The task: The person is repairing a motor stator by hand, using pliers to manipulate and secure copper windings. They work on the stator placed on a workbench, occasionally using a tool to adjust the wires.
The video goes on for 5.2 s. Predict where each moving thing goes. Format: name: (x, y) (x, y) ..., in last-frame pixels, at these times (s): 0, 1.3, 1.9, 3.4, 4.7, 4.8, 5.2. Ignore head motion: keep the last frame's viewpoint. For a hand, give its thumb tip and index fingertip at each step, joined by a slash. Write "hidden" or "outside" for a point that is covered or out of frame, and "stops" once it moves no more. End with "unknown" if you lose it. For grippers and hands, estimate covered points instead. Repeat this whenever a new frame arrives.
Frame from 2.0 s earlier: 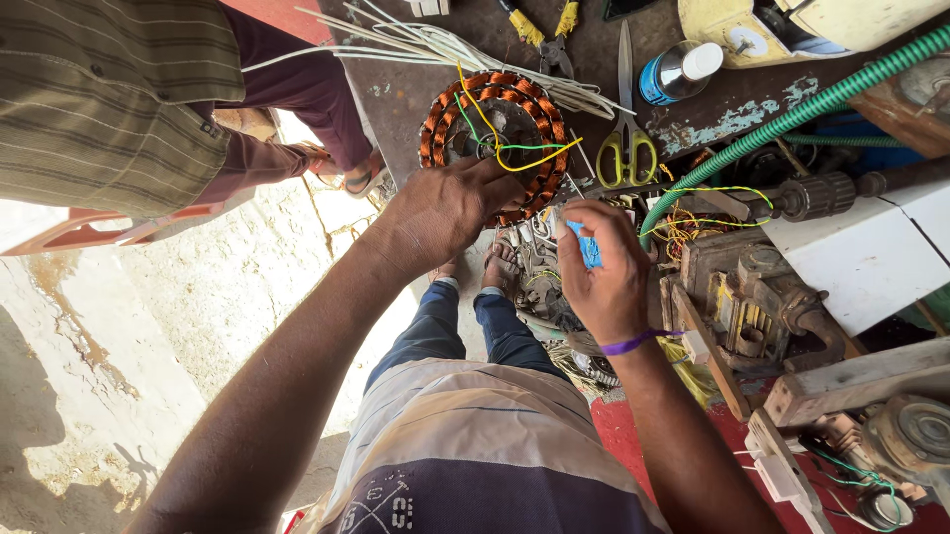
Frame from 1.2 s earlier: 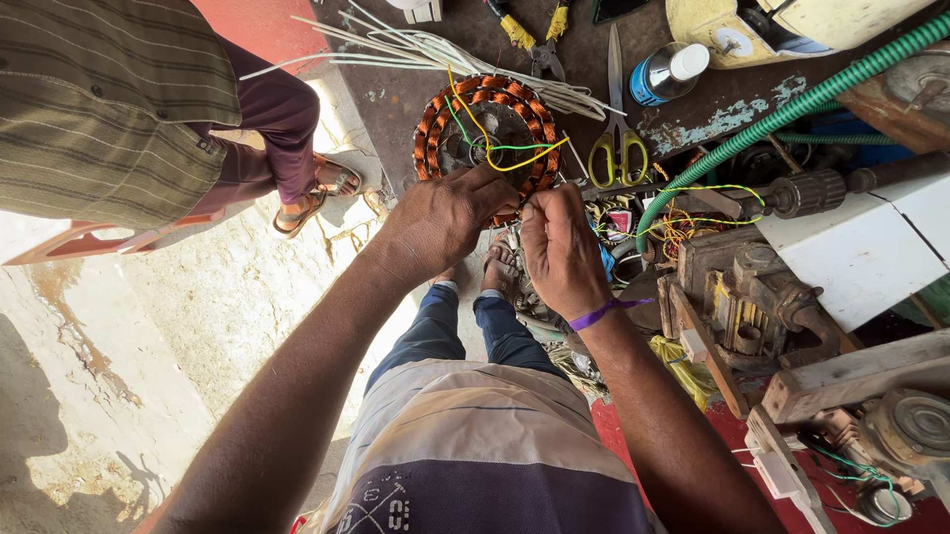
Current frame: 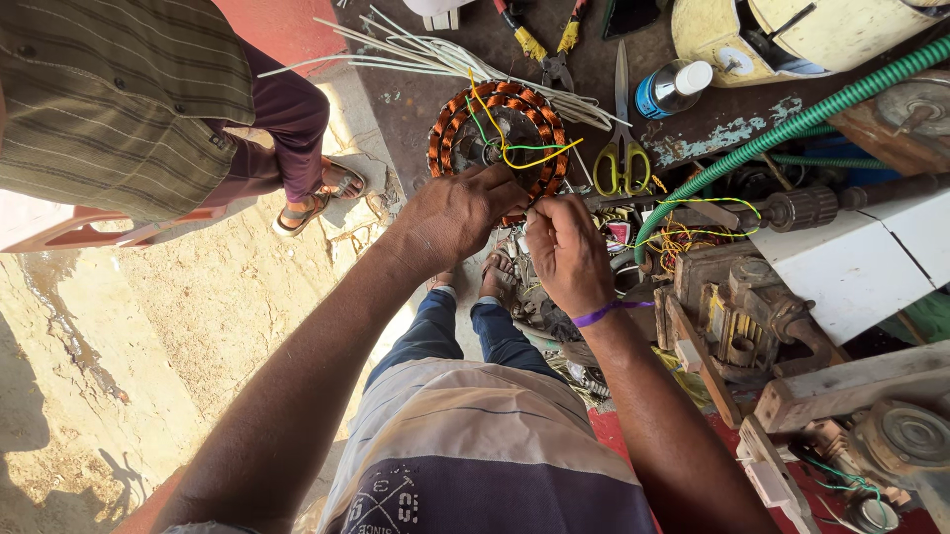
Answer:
copper-wound motor stator with lead wires: (497, 151) (487, 153) (481, 160) (479, 159) (464, 157) stops
left hand: (507, 217)/(520, 196) (465, 221)/(477, 190) (469, 200)/(466, 133) (493, 181)/(485, 137) (501, 222)/(500, 210) stops
right hand: (530, 216)/(539, 208) (519, 225)/(521, 217) (487, 203)/(504, 203) (504, 189)/(526, 189) (518, 185)/(517, 183) (520, 186)/(516, 184) (510, 193)/(521, 194)

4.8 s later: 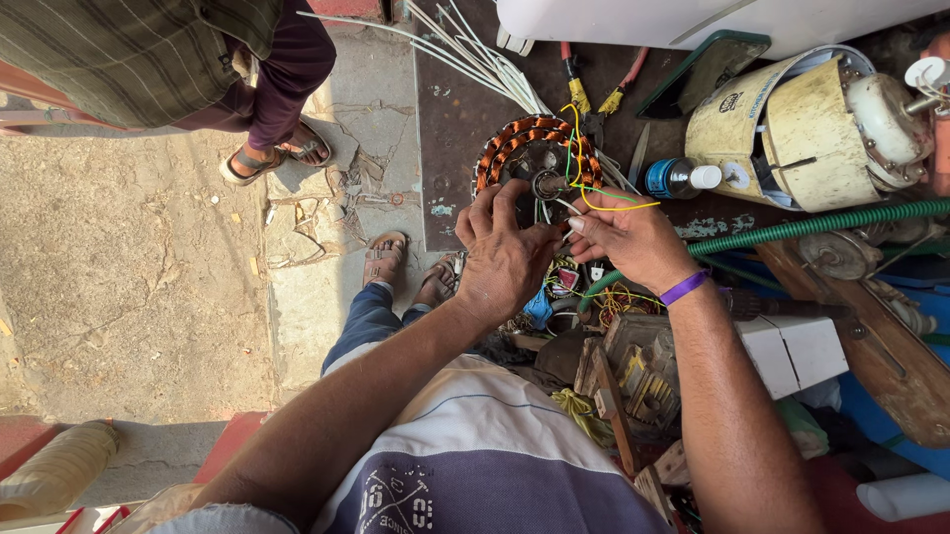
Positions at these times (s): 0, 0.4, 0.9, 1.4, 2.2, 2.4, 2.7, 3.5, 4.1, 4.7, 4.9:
copper-wound motor stator with lead wires: (537, 179) (537, 179) (544, 181) (544, 184) (543, 185) (544, 187) stops
left hand: (553, 247)/(554, 239) (551, 249)/(552, 241) (547, 228)/(538, 178) (546, 213)/(554, 165) (550, 214)/(555, 167) (549, 219)/(554, 167) (551, 215)/(554, 165) (557, 215)/(556, 169) (558, 214)/(558, 172) (544, 225)/(552, 201) (542, 217)/(546, 203)
right hand: (576, 221)/(568, 217) (568, 224)/(572, 228) (565, 224)/(569, 231) (558, 216)/(565, 217) (563, 215)/(570, 228) (565, 216)/(569, 226) (567, 220)/(570, 234) (568, 230)/(564, 230) (568, 226)/(565, 228) (552, 226)/(560, 227) (549, 225)/(559, 223)

